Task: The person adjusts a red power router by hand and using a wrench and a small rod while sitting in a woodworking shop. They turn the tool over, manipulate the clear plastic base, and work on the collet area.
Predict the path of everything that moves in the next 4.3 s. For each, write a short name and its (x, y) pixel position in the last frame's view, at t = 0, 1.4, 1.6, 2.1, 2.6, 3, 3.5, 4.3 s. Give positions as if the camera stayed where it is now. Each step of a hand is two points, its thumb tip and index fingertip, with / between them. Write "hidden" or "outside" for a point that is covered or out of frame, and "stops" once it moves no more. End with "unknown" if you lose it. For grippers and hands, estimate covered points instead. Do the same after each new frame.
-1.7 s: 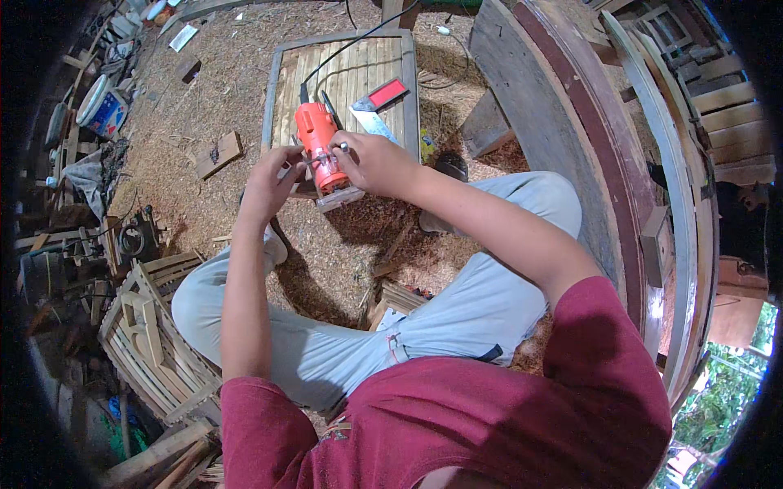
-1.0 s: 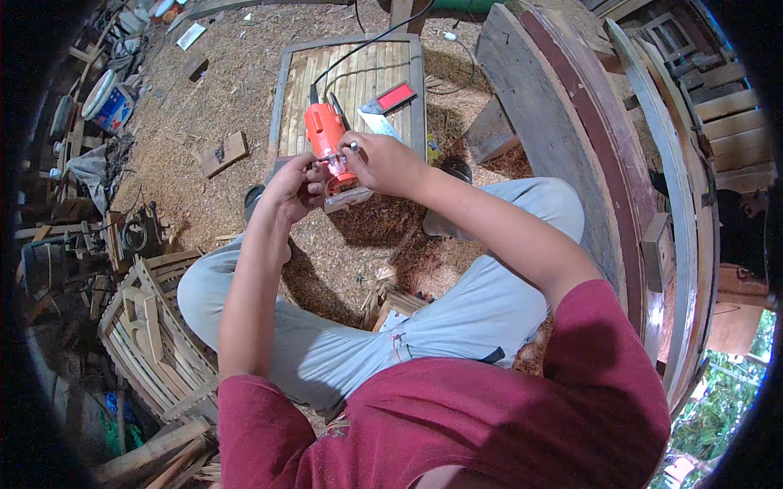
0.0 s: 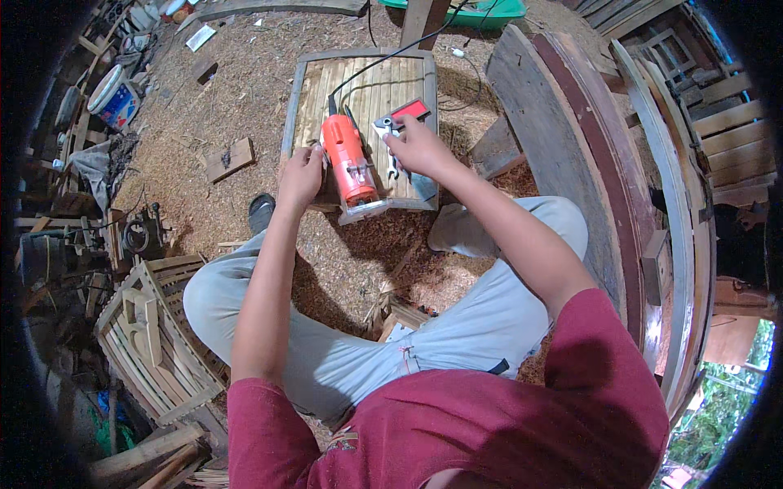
red power router with clear base: (349, 160) (335, 166) (334, 170) (358, 184) (363, 172) (360, 177) stops
left hand: (315, 150)/(316, 158) (269, 139)/(300, 149) (300, 129)/(319, 144) (341, 122)/(367, 130) (352, 117)/(375, 129) (353, 117)/(380, 128) (356, 115)/(367, 118) (358, 115)/(368, 120)
right hand: (381, 137)/(391, 136) (343, 177)/(354, 177) (352, 185)/(360, 183) (374, 226)/(382, 200) (373, 220)/(384, 199) (377, 227)/(387, 205) stops

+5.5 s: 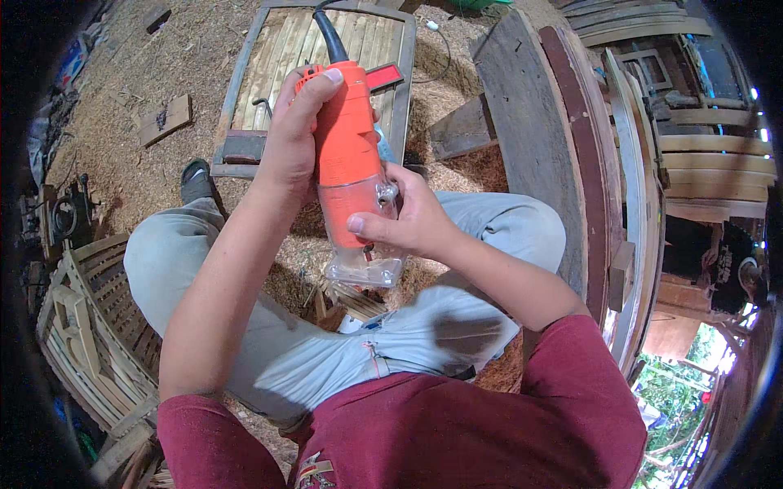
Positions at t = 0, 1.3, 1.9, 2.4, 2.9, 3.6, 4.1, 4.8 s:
left hand: (338, 74)/(342, 82) (340, 78)/(342, 81) (325, 73)/(338, 84) (325, 75)/(347, 84) (318, 74)/(360, 88) unknown
right hand: (345, 223)/(351, 180) (344, 222)/(353, 184) (362, 186)/(350, 160) (373, 162)/(346, 146) (370, 170)/(342, 172) (363, 173)/(344, 176) stops

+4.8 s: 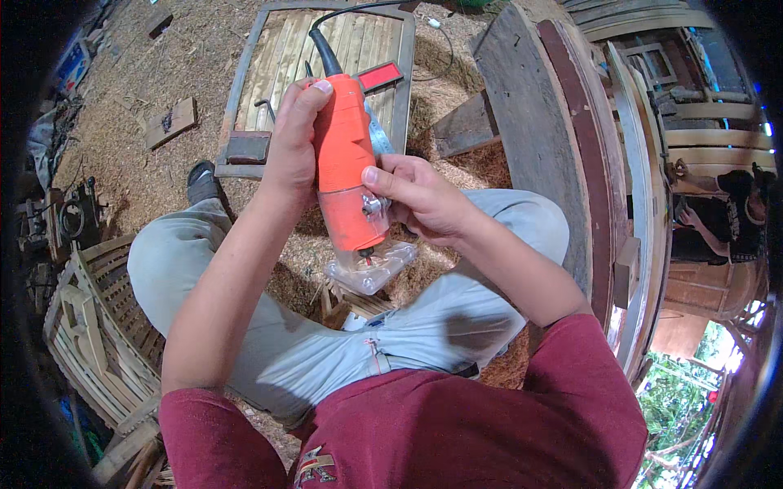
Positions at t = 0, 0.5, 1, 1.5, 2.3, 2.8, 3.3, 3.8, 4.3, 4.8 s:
red power router with clear base: (349, 176) (345, 176) (344, 184) (343, 187) (346, 193) (342, 187) (345, 185) (342, 188) (338, 196) (334, 189)
left hand: (319, 83)/(345, 91) (317, 83)/(342, 89) (314, 91)/(345, 97) (320, 97)/(335, 103) (322, 107)/(343, 116) (322, 95)/(351, 105) (326, 92)/(349, 96) (327, 100)/(343, 105) (318, 106)/(343, 109) (307, 94)/(324, 110)
right hand: (362, 171)/(347, 178) (362, 174)/(343, 182) (359, 178)/(339, 187) (359, 182)/(339, 195) (354, 189)/(337, 196) (354, 181)/(338, 183) (355, 179)/(339, 179) (351, 188)/(334, 184) (347, 195)/(333, 195) (345, 186)/(331, 189)

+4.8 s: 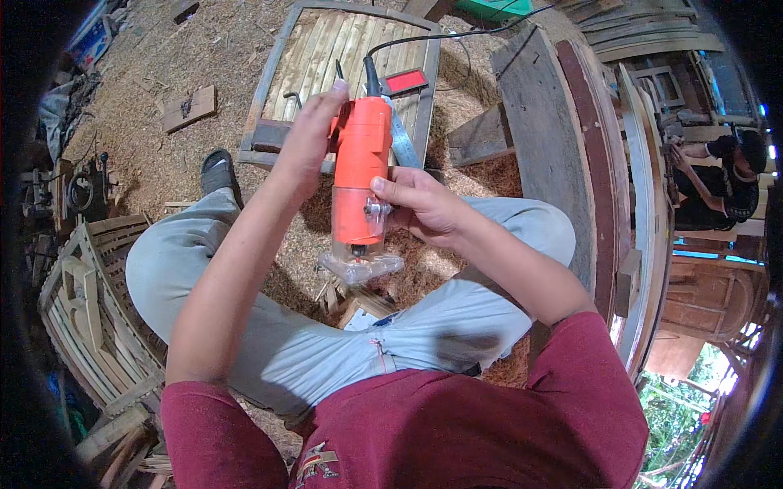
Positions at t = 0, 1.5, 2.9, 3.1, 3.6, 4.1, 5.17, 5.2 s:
red power router with clear base: (361, 182) (359, 134) (356, 133) (353, 133) (353, 132) (354, 133) (344, 135) (343, 135)
silver L-shaped socket wrench: (385, 94) (385, 94) (385, 94) (385, 94) (385, 94) (385, 94) (386, 109) (385, 110)
left hand: (343, 89)/(355, 106) (340, 143)/(338, 130) (337, 143)/(336, 130) (335, 143)/(333, 132) (336, 144)/(334, 136) (336, 145)/(332, 136) (321, 142)/(323, 136) (321, 141)/(322, 135)
right hand: (374, 179)/(357, 182) (356, 133)/(357, 138) (350, 131)/(354, 136) (348, 131)/(355, 141) (345, 131)/(354, 143) (373, 120)/(377, 128) (377, 134)/(392, 116) (378, 133)/(392, 116)

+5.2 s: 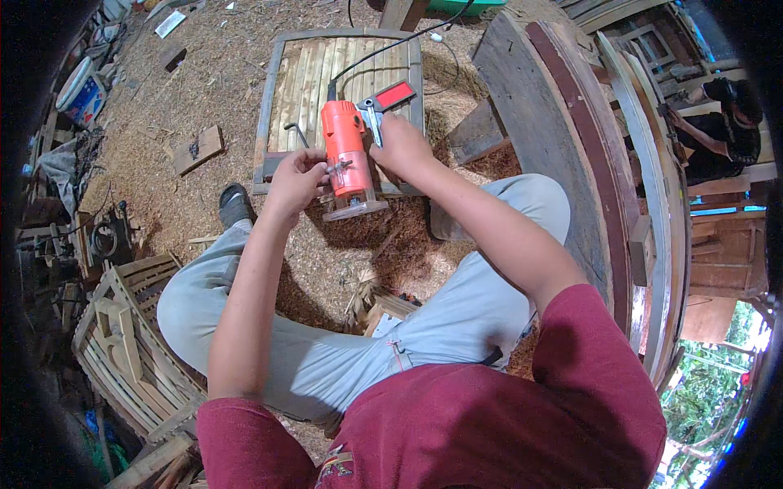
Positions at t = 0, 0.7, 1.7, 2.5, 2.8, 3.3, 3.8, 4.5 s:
silver L-shaped socket wrench: (373, 126) (393, 113) (396, 130) (395, 142) (390, 151) (381, 163) (369, 162) (363, 135)
left hand: (326, 163)/(326, 156) (343, 167)/(339, 156) (343, 162)/(341, 162) (348, 165)/(346, 164) stops
right hand: (378, 146)/(388, 128) (386, 119)/(389, 121) (397, 120)/(396, 123) (395, 147)/(399, 134) (386, 162)/(391, 145) (387, 175)/(384, 155) (390, 172)/(376, 155) (384, 141)/(381, 138)

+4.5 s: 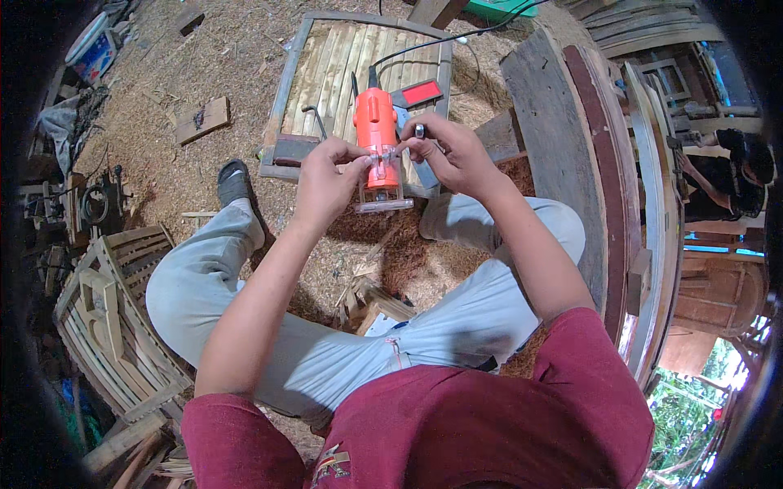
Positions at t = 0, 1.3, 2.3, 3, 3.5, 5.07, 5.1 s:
silver L-shaped socket wrench: (412, 138) (403, 124) stops
small dark bent metal rod: (319, 119) (319, 119) (319, 119) (317, 114) (316, 110) (351, 156) (350, 156)
left hand: (366, 161)/(361, 158) (368, 162)/(360, 159) (340, 138)/(338, 140) (314, 125)/(299, 116) (313, 116)/(310, 114) (348, 165)/(344, 158) (349, 165)/(344, 158)
right hand: (410, 141)/(407, 137) (401, 111)/(397, 123) (392, 123)/(392, 121) (386, 126)/(387, 126) (388, 125)/(389, 126) (390, 125)/(395, 130) (391, 125)/(395, 130)

